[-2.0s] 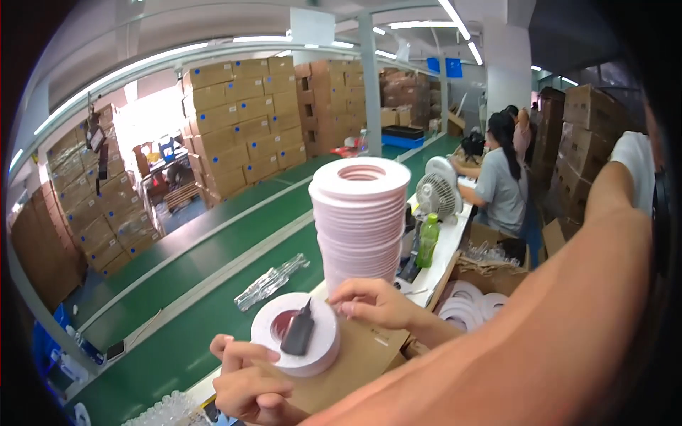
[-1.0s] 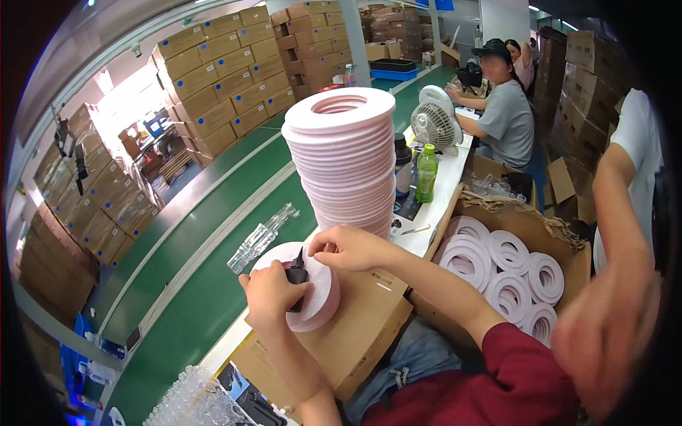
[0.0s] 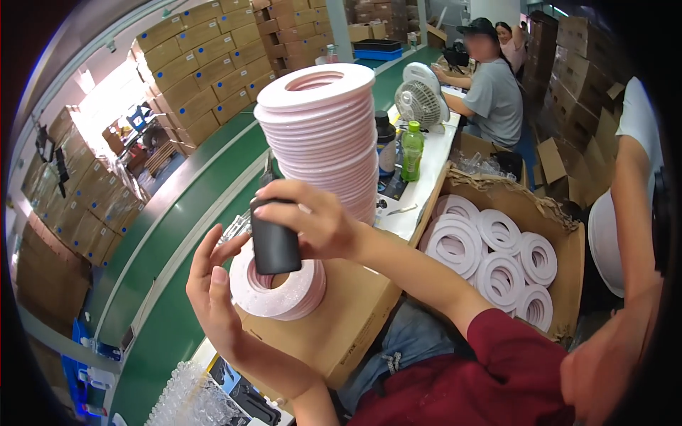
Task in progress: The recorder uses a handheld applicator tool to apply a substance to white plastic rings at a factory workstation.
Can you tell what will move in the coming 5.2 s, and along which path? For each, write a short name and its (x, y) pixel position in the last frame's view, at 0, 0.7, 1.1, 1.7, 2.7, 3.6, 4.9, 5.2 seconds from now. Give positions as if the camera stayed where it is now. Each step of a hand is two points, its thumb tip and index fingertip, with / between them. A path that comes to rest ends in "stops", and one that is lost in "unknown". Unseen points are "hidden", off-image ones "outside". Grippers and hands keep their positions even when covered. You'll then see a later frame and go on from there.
black applicator bottle: (275, 232) (309, 194) (327, 182) (270, 187) (259, 201) (252, 208) (285, 205) (288, 204)
left hand: (221, 260)/(221, 230) (230, 415)/(212, 410) outside/(226, 422) (138, 379)/(168, 390) (252, 281)/(229, 279) (255, 284)/(235, 280) (251, 281)/(238, 265) (251, 282)/(239, 265)
right hand: (266, 243)/(259, 215) (305, 210)/(285, 173) (330, 196)/(306, 170) (270, 192)/(249, 178) (241, 210)/(250, 204) (241, 217)/(256, 214) (268, 213)/(268, 201) (272, 212)/(272, 201)

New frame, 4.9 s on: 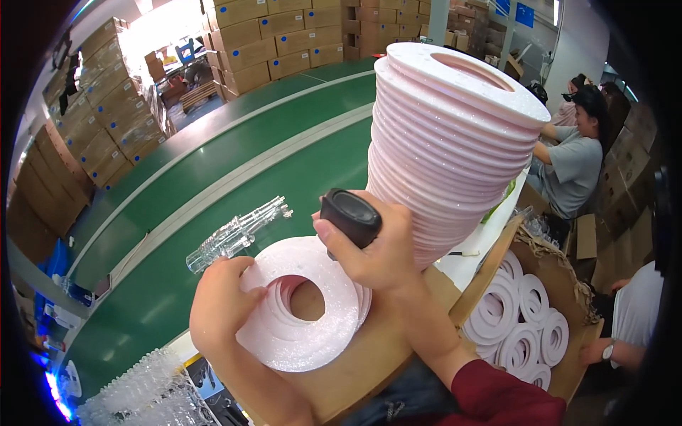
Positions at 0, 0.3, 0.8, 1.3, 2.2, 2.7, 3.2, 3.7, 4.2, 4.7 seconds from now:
black applicator bottle: (348, 218) (353, 219) (348, 218) (347, 221) (348, 227) (343, 227) (342, 226) (363, 225) (360, 230) (350, 232)
left hand: (262, 293)/(250, 265) (262, 294)/(250, 264) (259, 298)/(240, 268) (252, 312)/(225, 295) (259, 304)/(232, 274) (265, 304)/(233, 282) (259, 307)/(232, 285) (259, 305)/(234, 281) (256, 306)/(229, 274) (254, 305)/(227, 278)
right hand: (322, 225)/(327, 206) (328, 224)/(332, 208) (323, 223)/(329, 214) (321, 226)/(327, 217) (321, 230)/(324, 216) (316, 233)/(318, 220) (316, 231)/(317, 218) (329, 228)/(331, 214) (331, 238)/(334, 223) (321, 239)/(325, 225)

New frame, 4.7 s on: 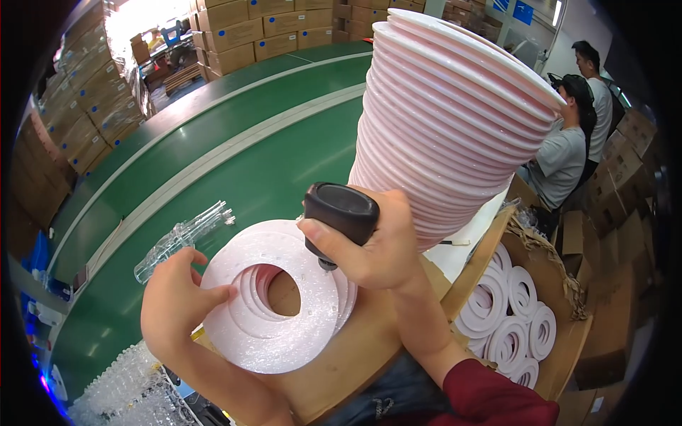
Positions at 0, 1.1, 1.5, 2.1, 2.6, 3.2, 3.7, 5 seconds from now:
black applicator bottle: (340, 217) (343, 218) (341, 218) (337, 220) (352, 207) (346, 205) (356, 207) (353, 210)
left hand: (231, 299)/(202, 268) (236, 294)/(213, 272) (239, 297)/(211, 268) (235, 301)/(205, 277) (227, 294)/(204, 264) (225, 304)/(195, 284) (225, 300)/(196, 278) (233, 296)/(207, 277)
right hand: (306, 225)/(310, 208) (314, 223)/(316, 199) (312, 222)/(311, 204) (309, 226)/(309, 210) (322, 208)/(325, 195) (316, 210)/(320, 199) (320, 208)/(324, 193) (323, 215)/(329, 189)

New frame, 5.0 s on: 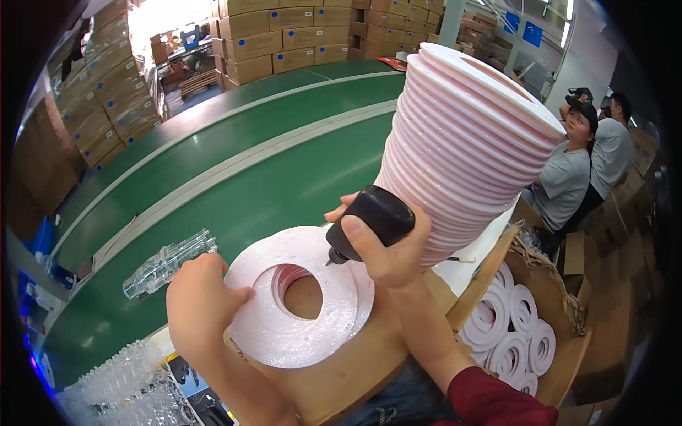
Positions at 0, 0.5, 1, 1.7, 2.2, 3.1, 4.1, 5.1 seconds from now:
black applicator bottle: (370, 220) (358, 224) (359, 223) (354, 226) (351, 226) (349, 227) (364, 225) (359, 216)
white plastic ring: (290, 296) (291, 294) (290, 295) (295, 301) (294, 302) (296, 304) (292, 311) (292, 311)
left hand: (245, 298)/(220, 278) (249, 295)/(224, 279) (248, 304)/(218, 293) (255, 297)/(226, 272) (253, 302)/(220, 287) (259, 300)/(232, 280) stops
right hand: (342, 224)/(348, 200) (333, 224)/(332, 209) (333, 224)/(335, 206) (328, 225)/(328, 214) (326, 228)/(326, 212) (324, 230)/(325, 211) (338, 227)/(339, 213) (334, 216)/(336, 201)

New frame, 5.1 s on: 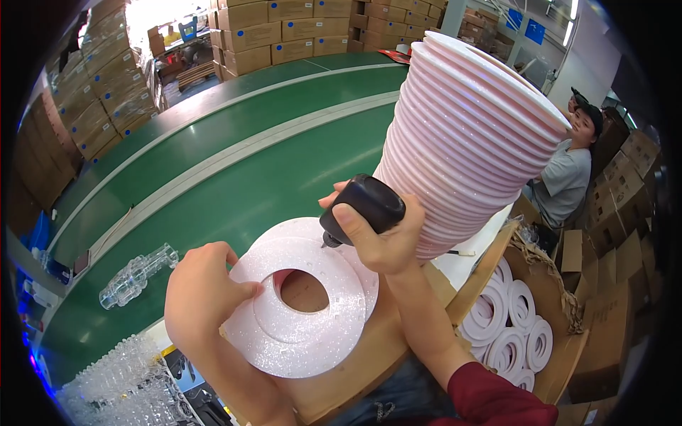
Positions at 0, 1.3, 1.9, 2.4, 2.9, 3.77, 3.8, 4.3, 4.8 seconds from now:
black applicator bottle: (362, 208) (409, 236) (388, 238) (347, 244) (323, 259) (336, 254) (336, 255) (334, 265) (365, 251)
white plastic ring: (292, 305) (181, 211) (232, 224) (240, 225) stops
white plastic ring: hidden (318, 277) (318, 277) (312, 279) (312, 279) (303, 279) (303, 279) (299, 279) (294, 279)
left hand: (256, 296)/(230, 273) (151, 214)/(137, 206) (231, 224)/(212, 213) (262, 271)/(238, 255) (254, 269)/(236, 253) (243, 265)/(223, 251) stops
right hand: (337, 208)/(338, 192) (389, 236)/(404, 199) (349, 252)/(353, 219) (327, 280)/(318, 256) (310, 291)/(309, 274) (323, 289)/(314, 274) (324, 290)/(314, 276) (323, 299)/(314, 287) (340, 285)/(330, 261)

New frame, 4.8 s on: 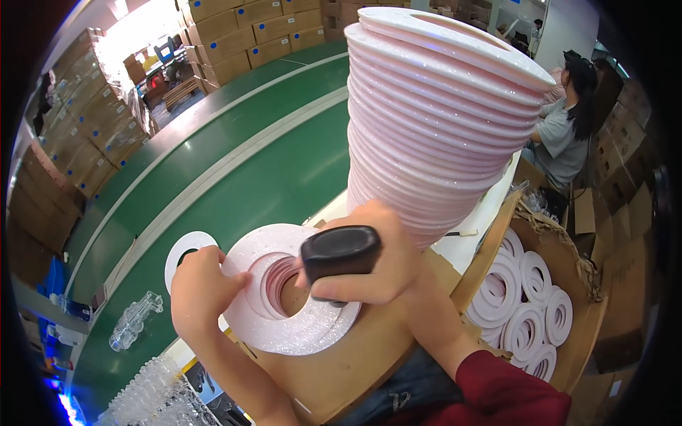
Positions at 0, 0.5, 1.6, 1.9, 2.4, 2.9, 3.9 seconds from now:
black applicator bottle: (340, 256) (336, 240) (342, 230) (328, 231) (324, 233) (321, 230) (327, 214)
right hand: (318, 293)/(306, 270) (313, 262)/(311, 245) (315, 251)/(310, 227) (301, 249)/(299, 226) (299, 251)/(296, 228) (299, 245)/(295, 226) (300, 222)/(302, 206)

